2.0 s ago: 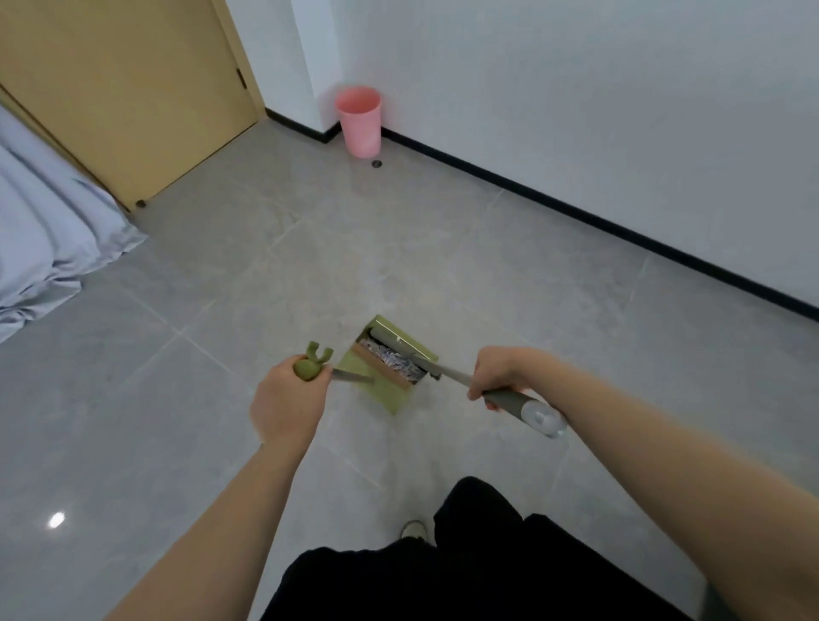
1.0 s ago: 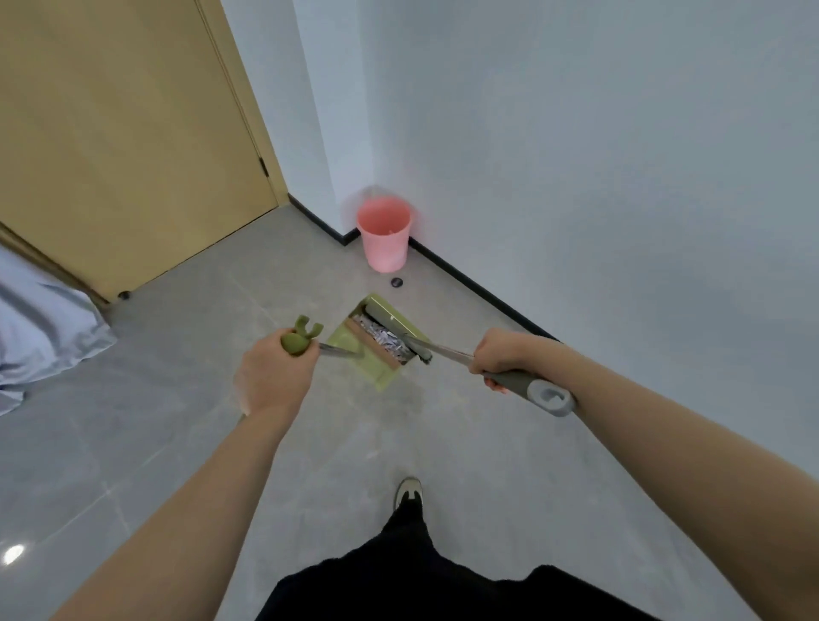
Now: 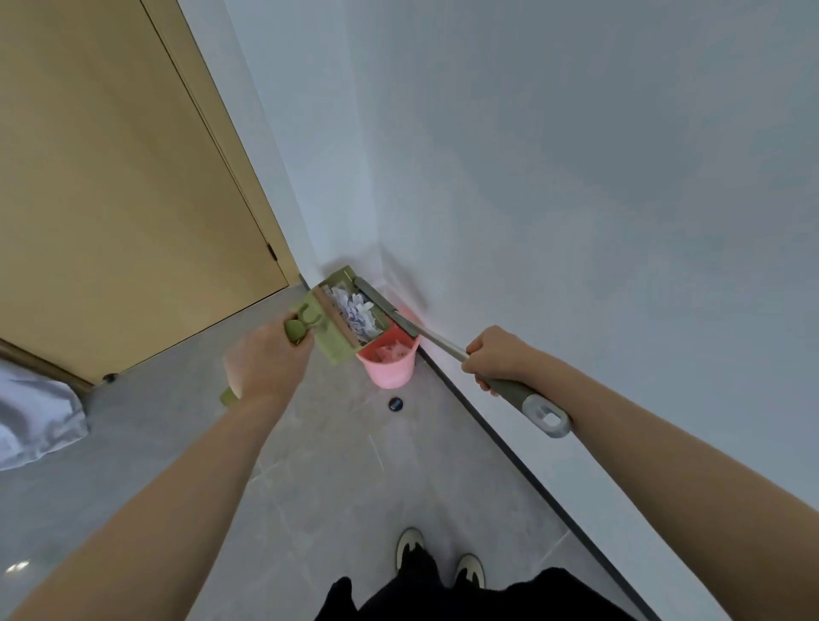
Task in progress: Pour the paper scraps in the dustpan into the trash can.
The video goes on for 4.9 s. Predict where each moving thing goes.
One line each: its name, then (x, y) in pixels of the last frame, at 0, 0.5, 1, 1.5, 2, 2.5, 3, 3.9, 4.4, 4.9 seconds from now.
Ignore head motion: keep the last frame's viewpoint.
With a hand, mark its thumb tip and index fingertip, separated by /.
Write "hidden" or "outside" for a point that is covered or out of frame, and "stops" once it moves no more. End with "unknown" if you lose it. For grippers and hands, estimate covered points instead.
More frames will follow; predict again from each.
green long-handled dustpan: (340, 316) (352, 287) (357, 283) (360, 283) (367, 283) stops
pile of white paper scraps: (356, 314) (367, 315) (374, 311) (378, 317) (375, 312) (379, 323) (371, 328) (378, 335) (383, 340) (383, 340)
left hand: (304, 328)/(297, 329) (341, 329)/(337, 321) (348, 334)/(347, 322) (362, 319)/(356, 323) (360, 335)/(357, 327) (358, 352)/(360, 341) (357, 360)/(361, 349) (347, 375)/(361, 359) (346, 389)/(361, 375) (358, 362)/(363, 356)
right hand: (477, 371)/(474, 377) (474, 356)/(472, 363) (477, 355)/(474, 362) (476, 357)/(472, 361) (480, 361)/(476, 364) (482, 364)/(478, 366) (482, 368)/(478, 371) (472, 368)/(472, 372) (462, 365)/(463, 371) (463, 361)/(462, 367)

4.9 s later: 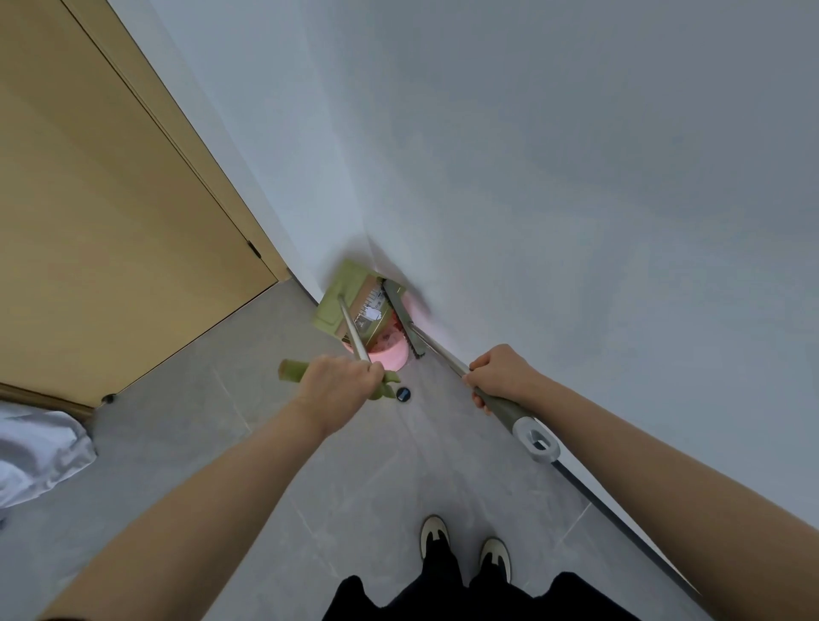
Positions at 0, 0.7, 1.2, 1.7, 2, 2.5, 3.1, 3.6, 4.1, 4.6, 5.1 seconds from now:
green long-handled dustpan: (356, 307) (354, 302) (341, 295) (333, 306) (336, 332) (403, 427) (447, 438) (406, 355) (388, 316) (385, 317) (396, 318)
broom with gray-green handle: (450, 361) (454, 361) (437, 362) (444, 368) (451, 369) (499, 385) (515, 411) (445, 339) (422, 309) (426, 304) (441, 310)
left hand: (354, 394)/(358, 388) (366, 359)/(362, 361) (339, 373)/(341, 371) (304, 380)/(319, 373) (313, 330)/(312, 338) (344, 352)/(343, 345) (410, 391)/(401, 391) (388, 336)/(384, 338) (372, 311)/(365, 305) (377, 323)/(374, 323) (396, 328)/(393, 327)
right hand: (471, 381)/(471, 388) (484, 385)/(481, 392) (480, 383)/(477, 383) (483, 386)/(481, 391) (480, 380)/(479, 380) (525, 383)/(526, 383) (537, 402)/(540, 408) (463, 339)/(465, 339) (441, 312)/(440, 311) (441, 307)/(442, 309) (460, 313)/(460, 313)

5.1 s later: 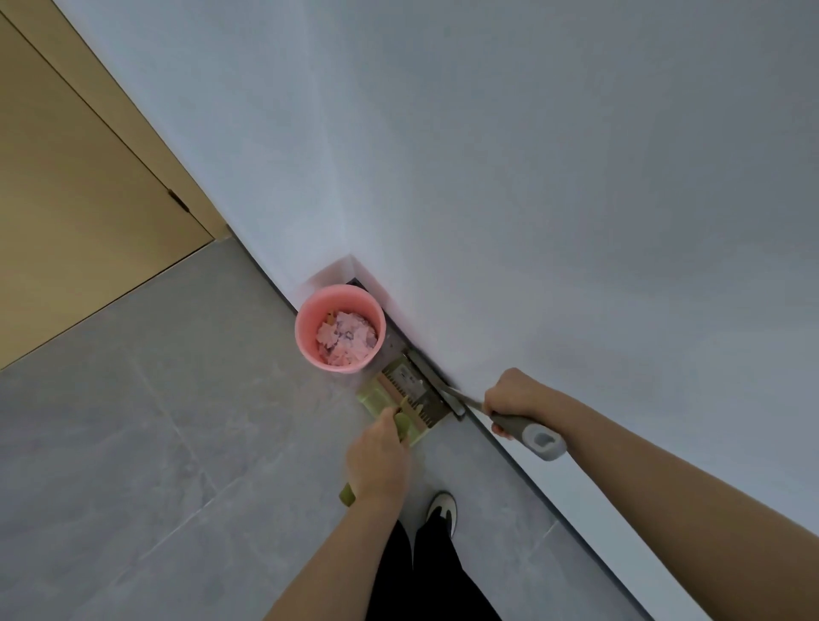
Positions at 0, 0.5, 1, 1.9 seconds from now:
green long-handled dustpan: (401, 402) (385, 392) (370, 395) (366, 399)
broom with gray-green handle: (468, 402) (440, 390) (412, 402) (406, 405)
left hand: (403, 423)/(396, 415) (425, 416)/(403, 414) (423, 417)/(406, 421) (419, 426)/(401, 416)
right hand: (496, 412)/(497, 413) (457, 387)/(456, 391) (413, 407)/(419, 408) (398, 398)/(411, 419)

